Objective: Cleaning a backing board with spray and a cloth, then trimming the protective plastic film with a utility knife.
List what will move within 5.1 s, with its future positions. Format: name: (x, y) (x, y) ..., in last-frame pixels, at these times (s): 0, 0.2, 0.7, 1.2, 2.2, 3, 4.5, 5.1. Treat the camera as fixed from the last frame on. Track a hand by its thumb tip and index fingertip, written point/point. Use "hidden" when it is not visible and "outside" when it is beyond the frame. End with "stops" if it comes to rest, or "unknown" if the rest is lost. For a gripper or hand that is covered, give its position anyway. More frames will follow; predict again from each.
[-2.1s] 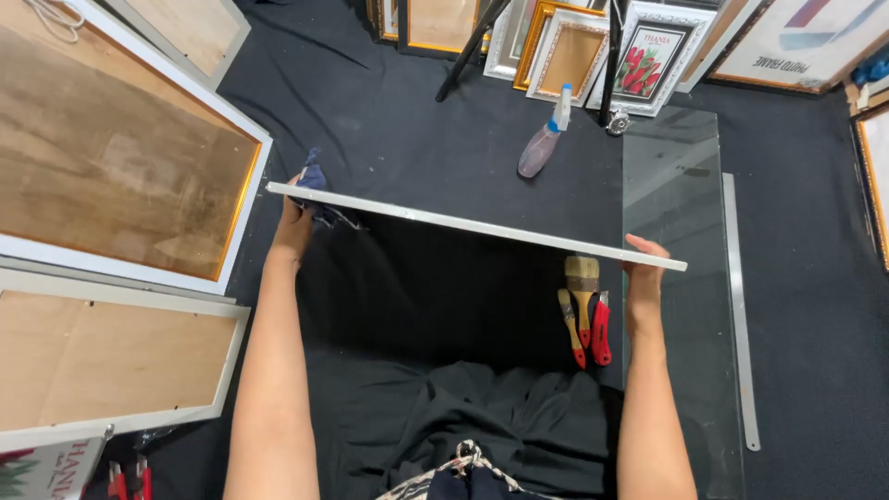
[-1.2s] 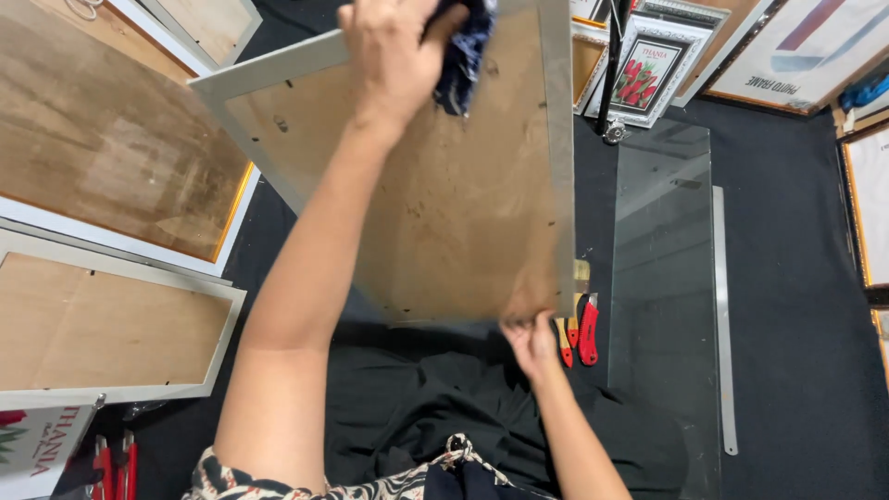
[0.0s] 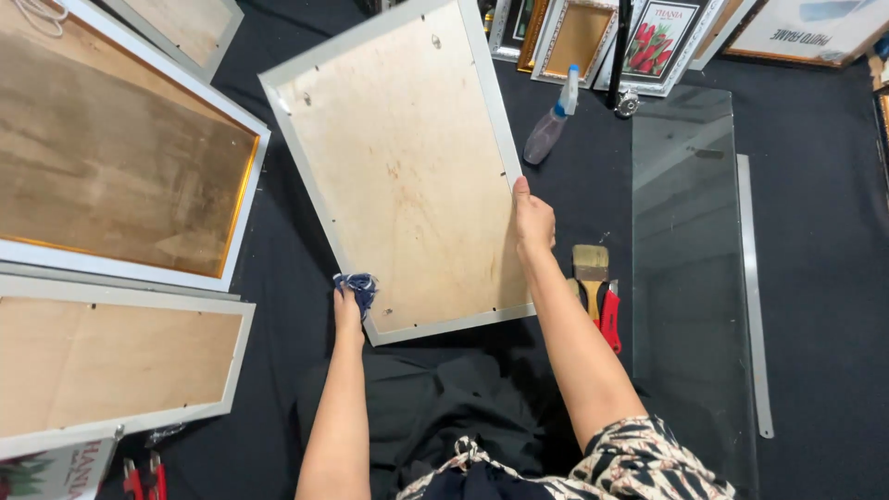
light gray picture frame with wooden backing board: (410, 174) (420, 184) (443, 213) (460, 207) stops
dark blue cloth: (357, 289) (348, 277) (363, 267) (366, 270) (361, 258) (340, 273) (486, 269) (474, 301)
spray bottle with blue nozzle: (551, 125) (551, 125) (551, 125) (551, 125) (525, 322) (561, 217) (600, 189) (600, 189)
left hand: (347, 277)/(346, 279) (340, 268)/(339, 273) (354, 260)/(351, 266) (358, 264)/(354, 268) (363, 259)/(355, 257) (336, 273)/(330, 274) (368, 323)/(351, 284) (366, 319)/(347, 279)
right hand: (519, 177)/(514, 197) (522, 190)/(516, 207) (530, 234)/(525, 246) (547, 207)/(559, 214) (492, 268)/(496, 283) (566, 162)/(579, 166) (471, 286)/(472, 267) (460, 331)/(453, 304)

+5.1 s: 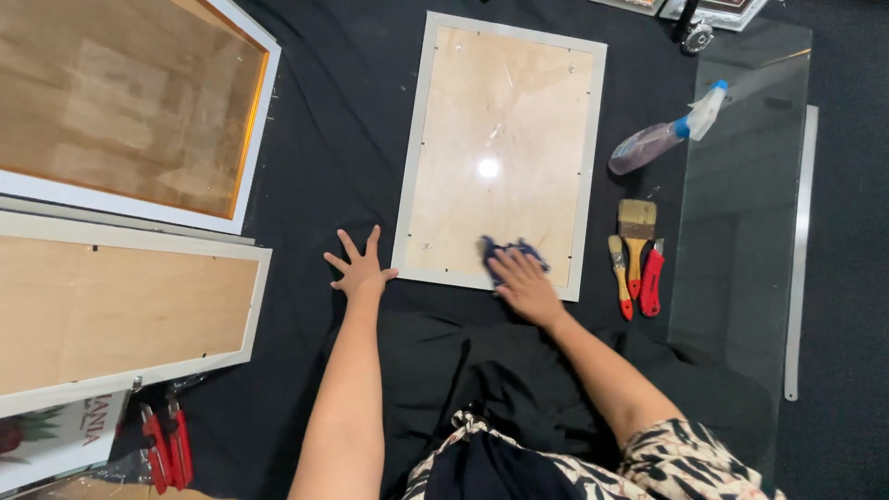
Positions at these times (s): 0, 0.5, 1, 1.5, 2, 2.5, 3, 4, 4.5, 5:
dark blue cloth: (511, 257) (452, 246) (427, 224) (504, 203) (581, 171) (569, 136) (514, 121) (454, 96) (515, 78) (605, 65)
left hand: (394, 272)/(374, 228) (395, 269)/(375, 226) (398, 270)/(378, 228) (433, 226)/(399, 193) (452, 237)/(402, 190) (450, 237)/(404, 190) (450, 236)/(404, 189) (450, 220)/(434, 186) stops
right hand: (494, 288)/(488, 259) (437, 270)/(429, 244) (405, 252)/(401, 221) (472, 215)/(479, 189) (557, 173)/(578, 153) (548, 143)/(562, 119) (493, 140)/(495, 112) (428, 119)/(431, 90) (486, 89)/(503, 62) (581, 69)/(605, 57)

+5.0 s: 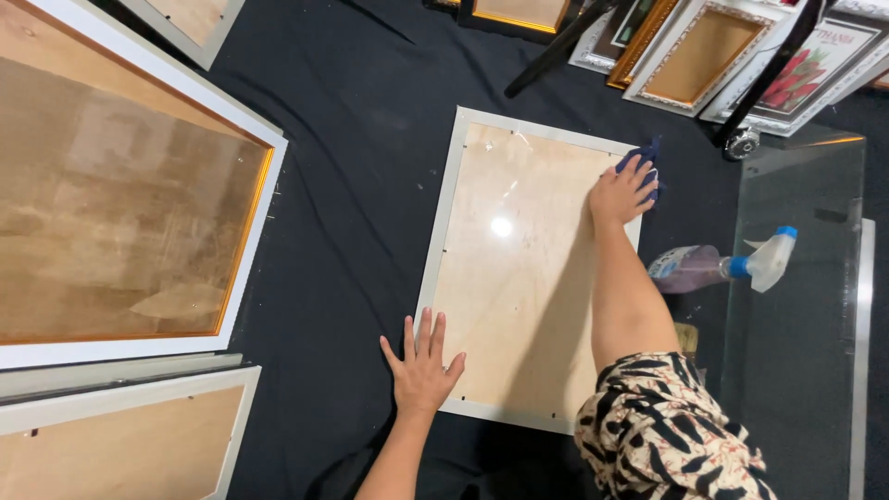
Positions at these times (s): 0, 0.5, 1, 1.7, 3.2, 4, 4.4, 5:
dark blue cloth: (639, 167) (562, 124) (459, 138) (463, 250) (619, 360) (586, 405) (460, 374) (439, 289)
left hand: (462, 353)/(439, 314) (460, 353)/(437, 313) (460, 350)/(444, 311) (465, 351)/(446, 314) (429, 359)/(416, 333) (422, 365)/(417, 354) (411, 358)/(408, 344) (428, 340)/(406, 315)
right hand: (612, 169)/(639, 157) (543, 147)/(551, 119) (437, 165)/(440, 135) (445, 286)/(439, 254) (591, 375)/(609, 347) (573, 448)/(556, 420) (441, 420)/(425, 396) (424, 322)/(411, 294)

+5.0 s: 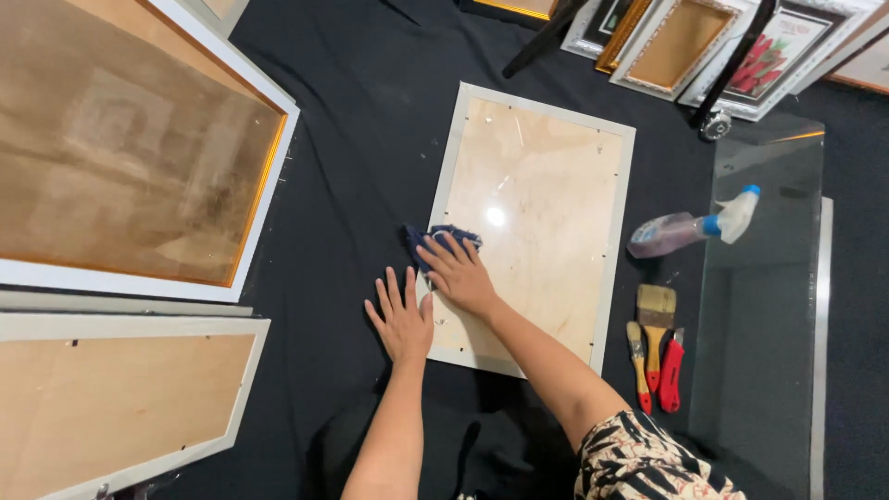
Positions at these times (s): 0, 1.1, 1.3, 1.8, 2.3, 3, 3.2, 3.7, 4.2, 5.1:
dark blue cloth: (442, 244) (463, 325) (488, 240) (476, 321) (533, 118) (510, 338) (534, 238) (575, 131) (551, 339) (589, 241)
right hand: (426, 275)/(415, 248) (454, 365)/(441, 336) (475, 267)/(465, 242) (466, 353)/(454, 328) (510, 136)/(511, 111) (498, 368)/(490, 339) (516, 264)/(512, 238) (551, 137)/(564, 116) (534, 371)/(530, 340) (566, 261)/(573, 233)

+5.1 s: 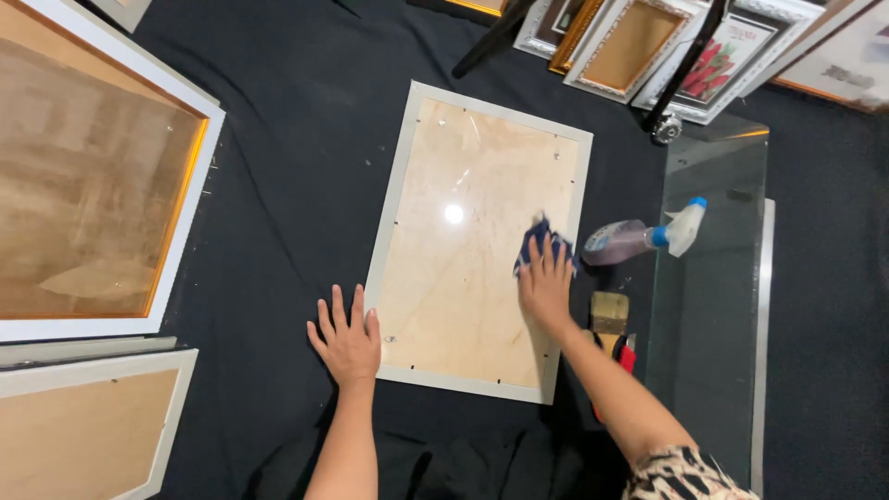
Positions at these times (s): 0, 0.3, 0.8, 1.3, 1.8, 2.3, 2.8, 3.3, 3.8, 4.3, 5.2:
dark blue cloth: (545, 247) (538, 335) (582, 142) (554, 283) (417, 339) (530, 346) (471, 323) (410, 336) (559, 324) (510, 257) (408, 164)
left hand: (372, 309)/(360, 286) (374, 313)/(359, 288) (377, 311)/(366, 288) (382, 315)/(371, 293) (386, 316)/(373, 297) (422, 338)/(393, 309) (428, 345)/(436, 337) (357, 320)/(354, 312) (374, 329)/(363, 310) (393, 332)/(371, 302) (423, 322)/(401, 289)
right hand: (522, 269)/(529, 239) (512, 363)/(524, 329) (555, 151)/(572, 128) (528, 299)/(542, 268) (381, 373)/(379, 341) (498, 358)/(514, 332) (438, 351)/(446, 317) (387, 370)/(376, 344) (535, 335)/(552, 312) (484, 276)/(486, 248) (379, 188)/(385, 156)

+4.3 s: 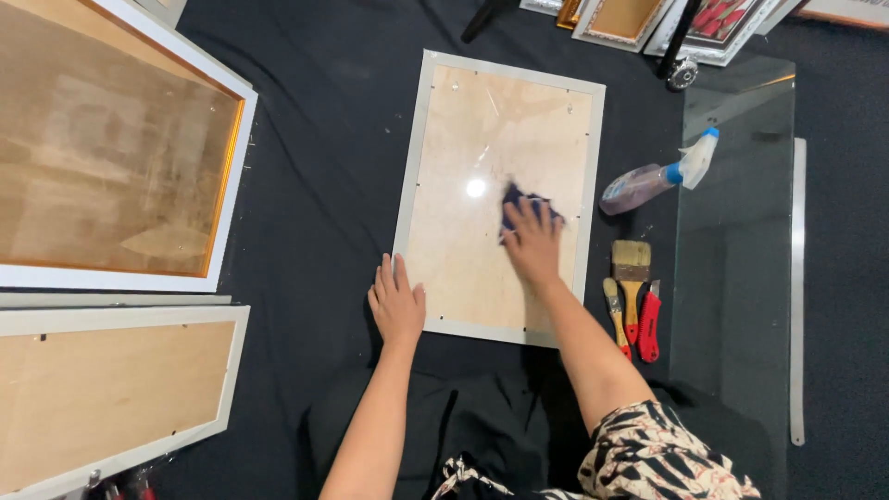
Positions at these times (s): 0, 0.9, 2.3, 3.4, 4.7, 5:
dark blue cloth: (528, 212) (431, 138) (433, 255) (500, 277) (580, 300) (419, 258)
left hand: (419, 286)/(398, 257) (446, 276)/(424, 244) (411, 272)/(396, 257) (386, 306)/(379, 298) (409, 315)/(393, 304) (383, 300)/(396, 289)
right hand: (503, 233)/(505, 205) (401, 154)/(405, 123) (437, 278)/(438, 249) (475, 311)/(493, 281) (570, 320)/(580, 306) (423, 299)/(427, 273)

